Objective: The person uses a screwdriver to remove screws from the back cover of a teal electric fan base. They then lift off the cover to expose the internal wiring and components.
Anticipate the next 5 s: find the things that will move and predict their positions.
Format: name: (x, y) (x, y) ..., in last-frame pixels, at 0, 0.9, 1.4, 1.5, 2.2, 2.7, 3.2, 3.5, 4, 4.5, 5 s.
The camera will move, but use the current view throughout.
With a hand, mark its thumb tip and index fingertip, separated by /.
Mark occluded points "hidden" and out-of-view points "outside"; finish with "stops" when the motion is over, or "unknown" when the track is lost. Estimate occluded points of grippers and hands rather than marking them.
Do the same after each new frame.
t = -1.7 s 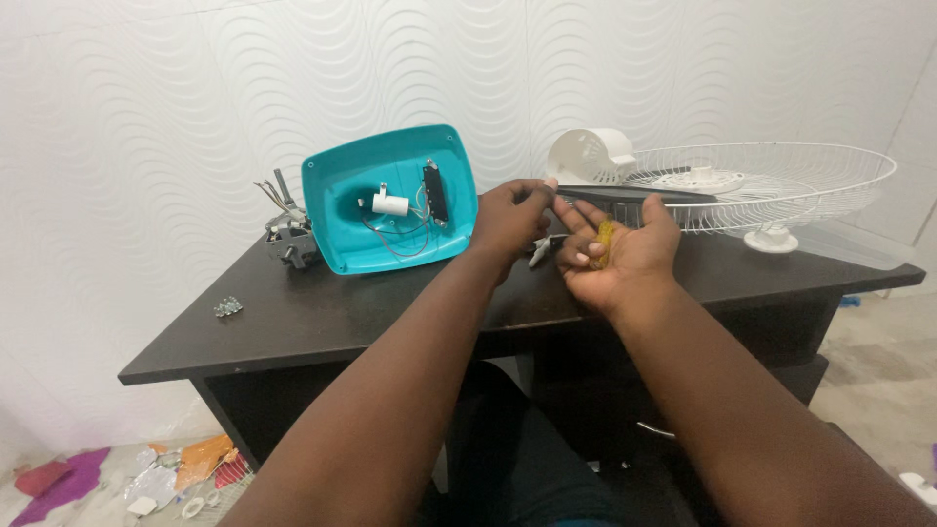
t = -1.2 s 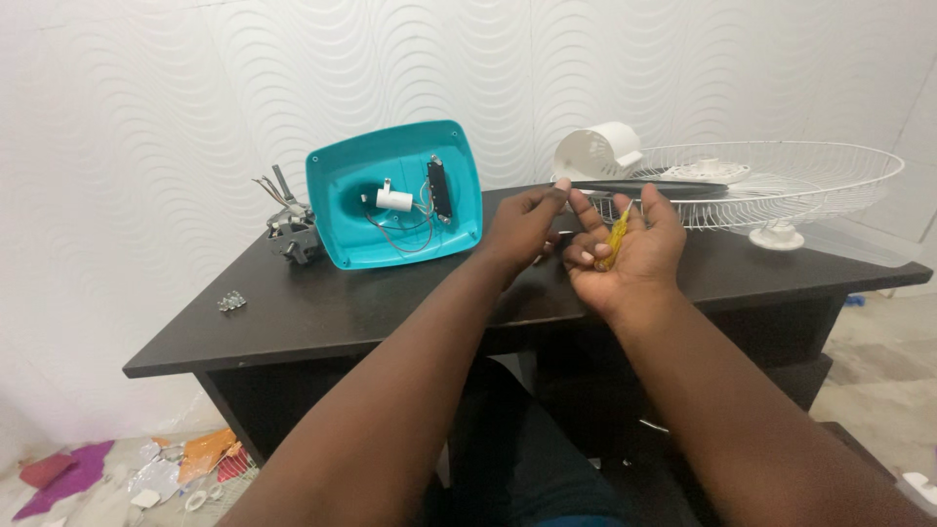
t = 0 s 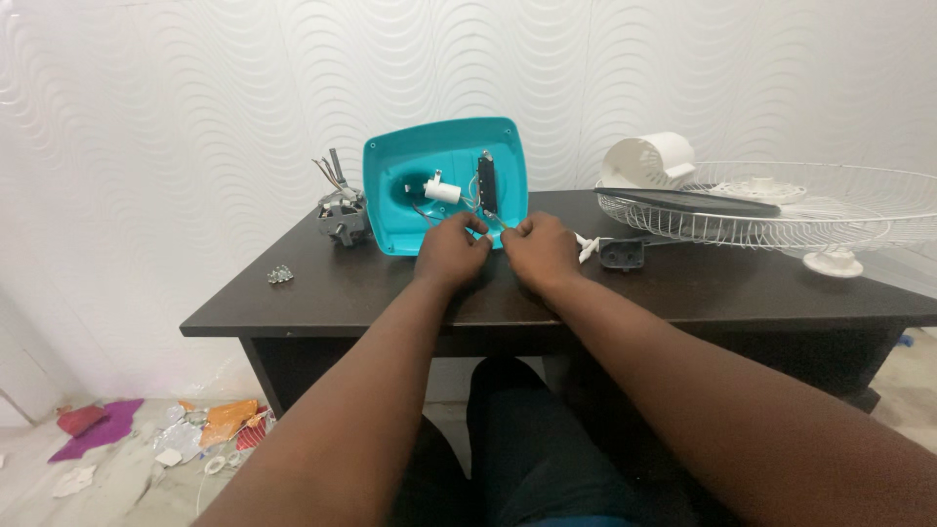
left hand: (487, 241)/(480, 232) (492, 254)/(486, 257) stops
right hand: (508, 234)/(517, 244) (509, 232)/(517, 243) (510, 231)/(516, 239) (508, 231)/(516, 239) (503, 233)/(517, 222) (503, 229)/(523, 239) (498, 229)/(517, 224) (506, 230)/(521, 232) (504, 229)/(510, 209) stops

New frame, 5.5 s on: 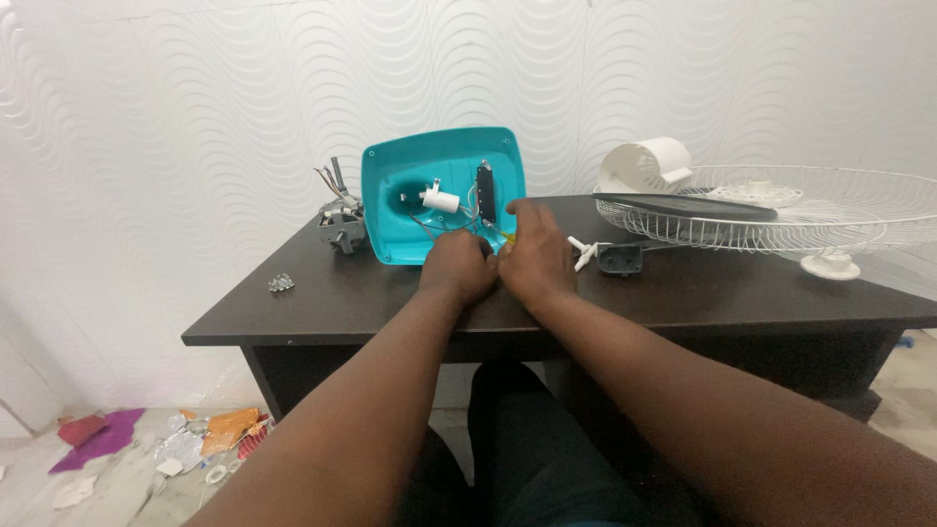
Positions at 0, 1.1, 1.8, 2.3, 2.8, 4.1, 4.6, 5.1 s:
yellow-handled screwdriver: (508, 237) (524, 224) stops
left hand: (497, 254)/(487, 259) (495, 234)/(478, 223) (492, 227)/(477, 230) (488, 222)/(477, 234) (496, 228)/(482, 234) stops
right hand: (507, 244)/(512, 207) (529, 220)/(539, 225) (512, 236)/(533, 231) (511, 232)/(525, 238) (517, 238)/(530, 241) stops

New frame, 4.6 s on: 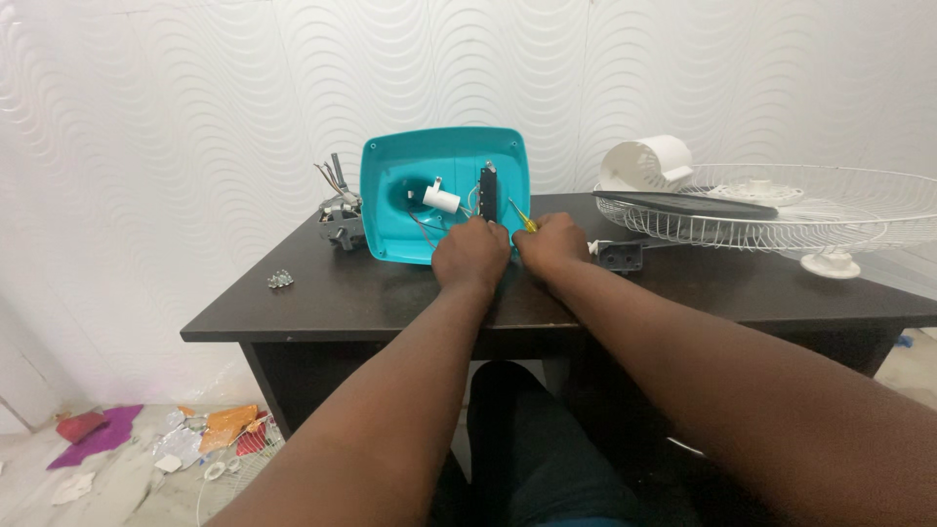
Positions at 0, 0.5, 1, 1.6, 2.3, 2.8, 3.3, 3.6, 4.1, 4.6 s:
teal plastic fan base: (445, 195) (446, 194) (444, 194) (444, 195) (450, 196) (464, 195) (461, 192) (453, 191) stops
yellow-handled screwdriver: (527, 221) (526, 221) (526, 221) (526, 221) (529, 217) (544, 212) (536, 214) (529, 215) (538, 204) (534, 204)
left hand: (493, 226)/(484, 239) (494, 226)/(484, 236) (493, 224)/(482, 234) (493, 225)/(482, 237) (492, 237)/(480, 242) (428, 251)/(414, 253) (418, 249)/(403, 250) (409, 248)/(394, 251) (388, 250)/(379, 249) (337, 271)/(336, 270)
right hand: (518, 236)/(530, 236) (517, 236)/(529, 237) (516, 235)/(529, 236) (517, 236)/(530, 237) (516, 234)/(537, 238) (533, 225)/(551, 227) (527, 230)/(546, 234) (520, 227)/(539, 228) (524, 216)/(548, 209) (524, 218)/(541, 214)

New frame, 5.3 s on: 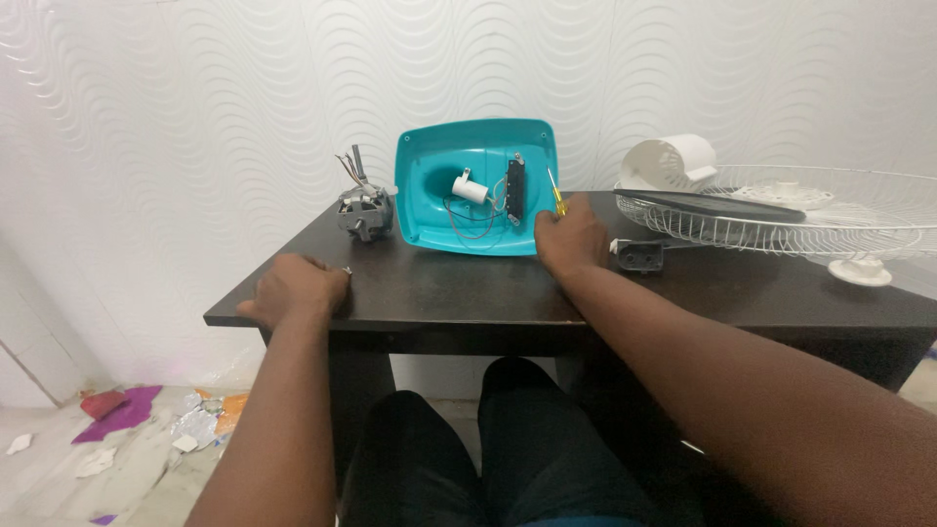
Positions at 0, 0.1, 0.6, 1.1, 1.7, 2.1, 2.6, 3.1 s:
left hand: (338, 279)/(324, 275) (343, 281)/(325, 277) (347, 273)/(303, 289) (313, 277)/(276, 299) (309, 274)/(273, 296) (314, 280)/(277, 297) (313, 283)/(276, 295) (334, 282)/(290, 297)

